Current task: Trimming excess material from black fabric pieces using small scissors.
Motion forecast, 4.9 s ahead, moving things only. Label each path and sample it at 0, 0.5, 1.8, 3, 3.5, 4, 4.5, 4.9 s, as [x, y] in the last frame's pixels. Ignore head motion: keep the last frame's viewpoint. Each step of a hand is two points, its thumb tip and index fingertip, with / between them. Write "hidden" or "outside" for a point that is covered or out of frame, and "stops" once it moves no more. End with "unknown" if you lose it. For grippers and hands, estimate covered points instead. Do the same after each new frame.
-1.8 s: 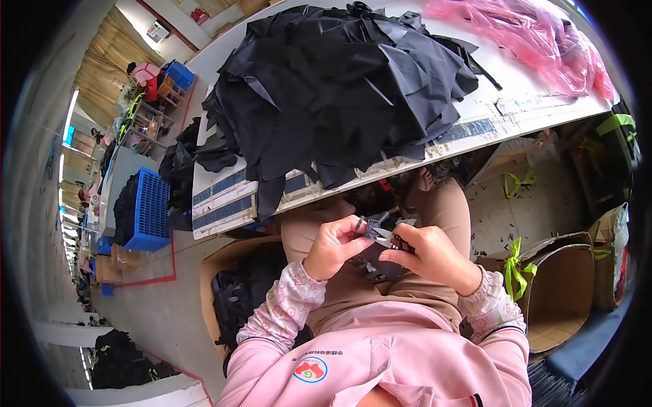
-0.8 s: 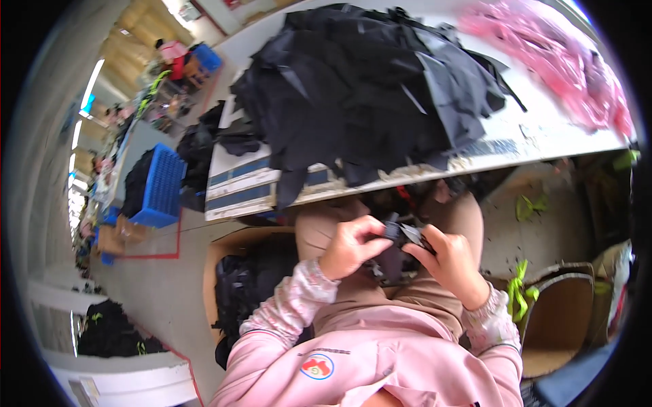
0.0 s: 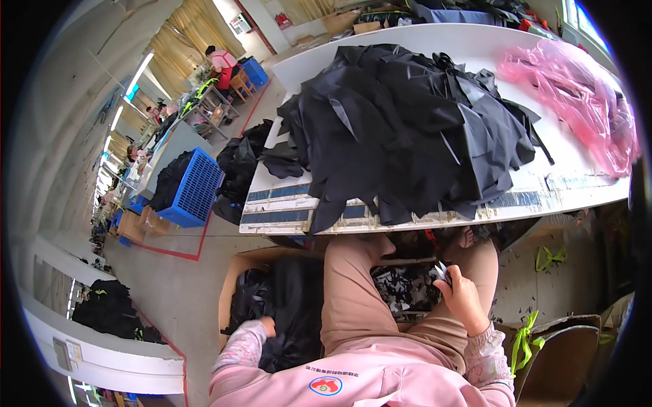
small thread snip scissors: [443, 275] [442, 279] [438, 275] [451, 236] hidden hidden hidden [469, 246]
black fabric piece: [348, 171] [348, 171] [349, 171] [361, 202] [419, 249] [480, 276] [430, 262] [441, 242]
black fabric piece: hidden hidden hidden hidden [341, 245] [351, 224] hidden hidden
left hand: [275, 334]/[273, 329] [322, 196]/[319, 187] [341, 190]/[332, 172] [345, 225]/[345, 211] [388, 237]/[392, 213] [355, 210]/[362, 205] [354, 123]/[316, 101] [421, 295]/[430, 267]
right hand: [439, 284]/[452, 276] [437, 286]/[448, 281] [429, 276]/[434, 273] [423, 246]/[439, 199] [437, 260]/[434, 248] [517, 258]/[520, 240] [447, 264]/[460, 263] [449, 243]/[456, 244]

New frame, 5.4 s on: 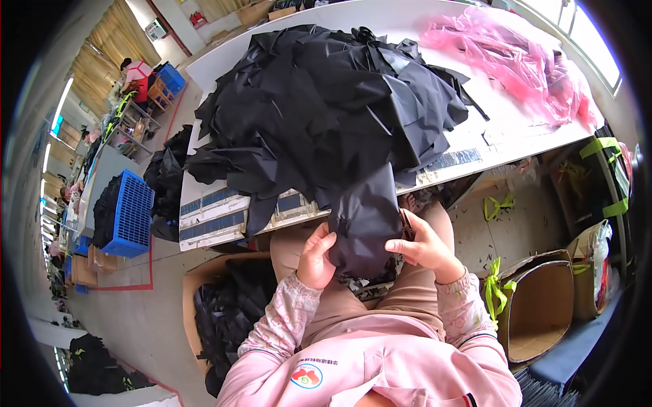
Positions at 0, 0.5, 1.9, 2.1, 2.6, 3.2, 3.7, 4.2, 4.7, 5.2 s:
small thread snip scissors: [406, 226] [416, 233] hidden hidden [397, 251] [400, 236] [403, 240] [376, 256] [369, 256] [375, 255]
black fabric piece: [365, 224] [368, 233] [375, 254] [375, 262] [379, 275] [381, 276] [371, 266] [357, 238] stops
left hand: [336, 236]/[343, 225] [345, 249]/[347, 234] [358, 253]/[361, 238] [359, 253]/[363, 245] [363, 261]/[365, 249] [366, 270]/[368, 262] [367, 268]/[369, 261] [352, 252]/[349, 245] [356, 259]/[354, 249] [361, 259]/[359, 252]
right hand: [387, 242]/[387, 217] [391, 248]/[397, 232] [379, 250]/[385, 243] [381, 253]/[386, 248] [377, 254]/[383, 250] [376, 252]/[378, 246] [379, 244]/[389, 221] [370, 266]/[376, 266] [362, 268]/[372, 258] [366, 266]/[377, 259]

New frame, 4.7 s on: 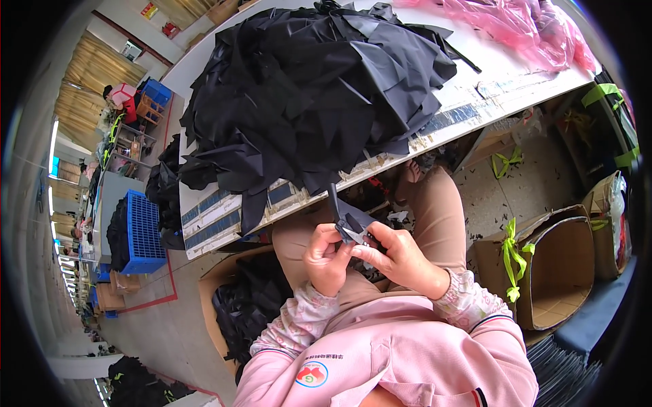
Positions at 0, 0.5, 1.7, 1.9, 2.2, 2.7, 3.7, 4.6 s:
small thread snip scissors: [363, 239] [369, 237] [368, 240] [373, 240] [375, 244] [379, 248] [379, 266] [374, 279]
black fabric piece: [349, 220] [351, 220] [350, 223] [351, 224] [358, 230] [368, 244] [367, 283] [368, 297]
left hand: [351, 243]/[347, 233] [355, 243]/[352, 236] [359, 247]/[355, 241] [357, 249]/[355, 241] [357, 250]/[356, 243] [359, 262]/[361, 255] [349, 281]/[351, 276] [355, 291]/[355, 287]
right hand: [356, 253]/[367, 241] [360, 251]/[373, 241] [360, 251]/[375, 245] [363, 250]/[379, 248] [369, 256]/[388, 249] [381, 264]/[398, 248] [383, 284]/[392, 261] [380, 295]/[388, 274]

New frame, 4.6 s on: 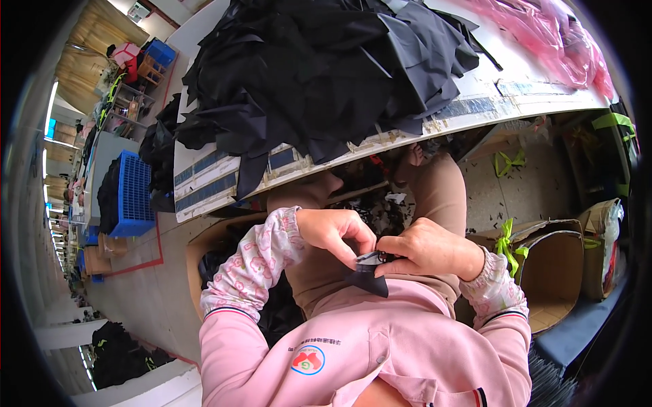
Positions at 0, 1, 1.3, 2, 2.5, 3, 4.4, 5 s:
small thread snip scissors: [377, 258] [384, 226] [384, 226] [388, 225] [418, 201] [399, 204] [449, 176] [446, 221]
black fabric piece: [368, 277] [377, 212] [377, 213] [376, 216] [313, 218] hidden hidden hidden
black fabric piece: hidden hidden hidden hidden hidden hidden [411, 175] [411, 230]
left hand: [355, 269]/[355, 265] [365, 225]/[369, 219] [366, 227]/[369, 220] [371, 230]/[374, 222] [282, 237]/[278, 231] [255, 248]/[249, 253] [364, 193]/[369, 186] [400, 238]/[417, 227]
right hand: [382, 276]/[391, 254] [378, 243]/[403, 230] [379, 242]/[403, 230] [382, 241]/[407, 233] [409, 214]/[429, 211] [390, 214]/[401, 205] [422, 182]/[420, 162] [418, 234]/[407, 205]

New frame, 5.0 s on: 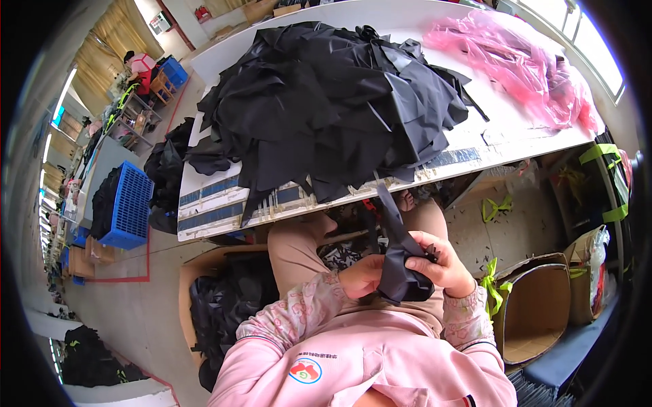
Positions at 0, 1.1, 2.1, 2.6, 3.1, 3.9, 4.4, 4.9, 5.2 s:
small thread snip scissors: [432, 252] [435, 233] [397, 247] [397, 250] [397, 245] [399, 240] [373, 253] stops
black fabric piece: [401, 263] [382, 229] [376, 245] [375, 258] [379, 253] [372, 225] [364, 221] stops
left hand: [391, 271]/[406, 262] [346, 225]/[351, 215] [358, 244]/[364, 227] [364, 243]/[367, 238] [369, 259]/[373, 248] [359, 247]/[358, 238] [355, 249]/[354, 241] [358, 252]/[357, 246] [359, 255]/[359, 247]
right hand: [408, 264]/[399, 239] [419, 228]/[417, 232] [379, 245]/[386, 235] [379, 254]/[385, 248] [381, 250]/[391, 249] [386, 246]/[396, 242] [363, 264]/[378, 265] [364, 263]/[386, 262] [366, 262]/[386, 262]

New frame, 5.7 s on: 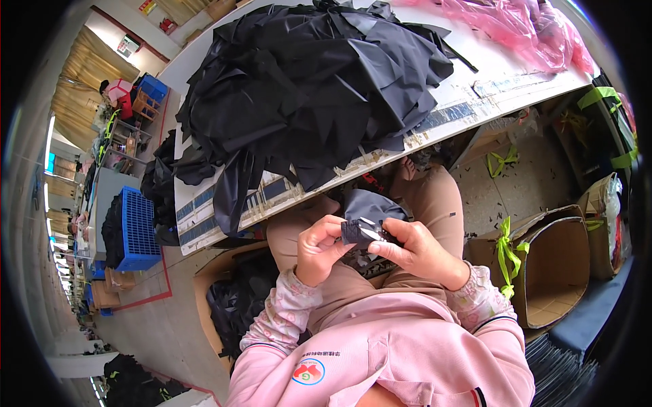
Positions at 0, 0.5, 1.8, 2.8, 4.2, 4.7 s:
small thread snip scissors: [380, 233] [384, 243] [388, 256] [376, 275] [379, 243] [381, 244]
black fabric piece: [368, 216] [370, 233] [372, 277] [371, 295] [373, 230] [373, 230]
left hand: [353, 243]/[353, 236] [357, 251]/[360, 242] [350, 271]/[354, 266] [357, 288]/[357, 286] [365, 249]/[367, 242] [366, 250]/[368, 243]
right hand: [372, 249]/[393, 246] [378, 259]/[402, 244] [388, 277]/[405, 259] [381, 292]/[392, 272] [374, 258]/[396, 246] [376, 259]/[401, 251]

